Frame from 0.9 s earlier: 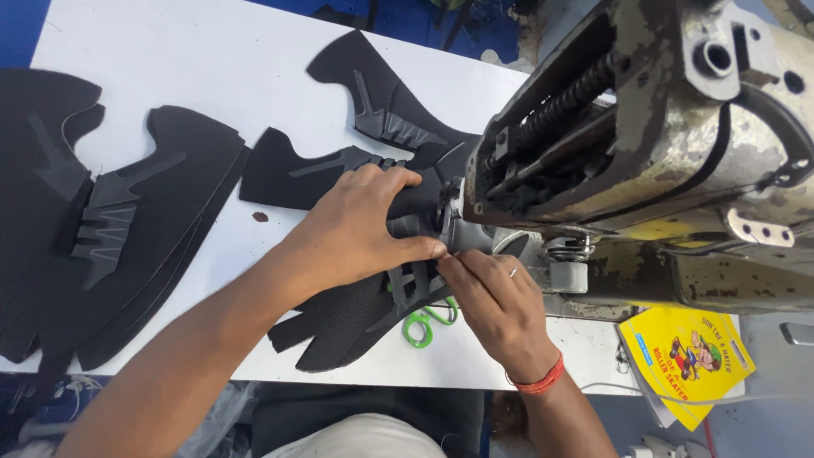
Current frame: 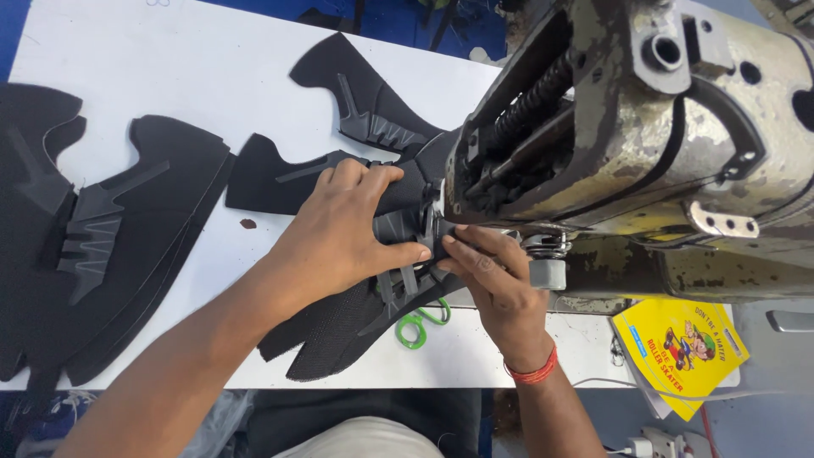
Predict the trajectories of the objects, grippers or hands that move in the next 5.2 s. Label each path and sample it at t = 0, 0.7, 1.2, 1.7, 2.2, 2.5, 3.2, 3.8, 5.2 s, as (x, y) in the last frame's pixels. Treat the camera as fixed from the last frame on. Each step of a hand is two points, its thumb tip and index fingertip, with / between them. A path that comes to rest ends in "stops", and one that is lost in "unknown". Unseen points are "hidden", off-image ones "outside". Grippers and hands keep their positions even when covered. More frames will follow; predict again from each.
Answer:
black shoe upper panel with grey overlay: (388, 265) (392, 240) (378, 218) (381, 221) (383, 223) (384, 221) (379, 216) (389, 227) (389, 227)
black shoe upper panel with grey overlay: (286, 181) (286, 181) (286, 181) (286, 181) (286, 181) (286, 181) (286, 181) (264, 194) outside
black shoe upper panel with grey overlay: (366, 99) (366, 99) (366, 99) (366, 99) (366, 99) (366, 99) (366, 99) hidden (310, 5)
left hand: (423, 260)/(392, 175) (418, 244)/(398, 150) (386, 196)/(393, 177) (400, 260)/(394, 251) (394, 260)/(395, 250) (400, 256)/(401, 246) (396, 252)/(396, 247) (318, 210)/(318, 197) (298, 110)/(281, 49)
right hand: (441, 267)/(447, 240) (449, 241)/(453, 216) (422, 313)/(404, 305) (497, 263)/(489, 233) (482, 260)/(443, 225) (483, 253)/(443, 220) (479, 259)/(441, 218) (418, 386)/(398, 370) (460, 329)/(479, 295)

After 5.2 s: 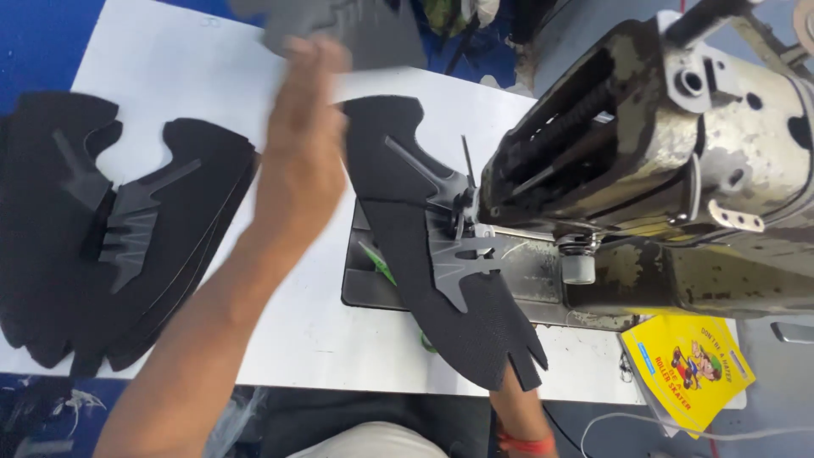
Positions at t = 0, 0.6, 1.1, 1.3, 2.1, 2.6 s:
black shoe upper panel with grey overlay: (422, 235) (431, 269) (439, 279) (441, 271) (434, 238) (446, 247)
left hand: (348, 123)/(340, 71) (458, 269)/(423, 209) (434, 250)/(411, 187) (437, 235)/(425, 169) (473, 191)/(479, 188) (459, 186)/(467, 152)
right hand: (473, 338)/(493, 305) (513, 295)/(493, 270) (511, 268)/(475, 243) (511, 272)/(479, 243) (469, 295)/(465, 251) (474, 292)/(468, 246)

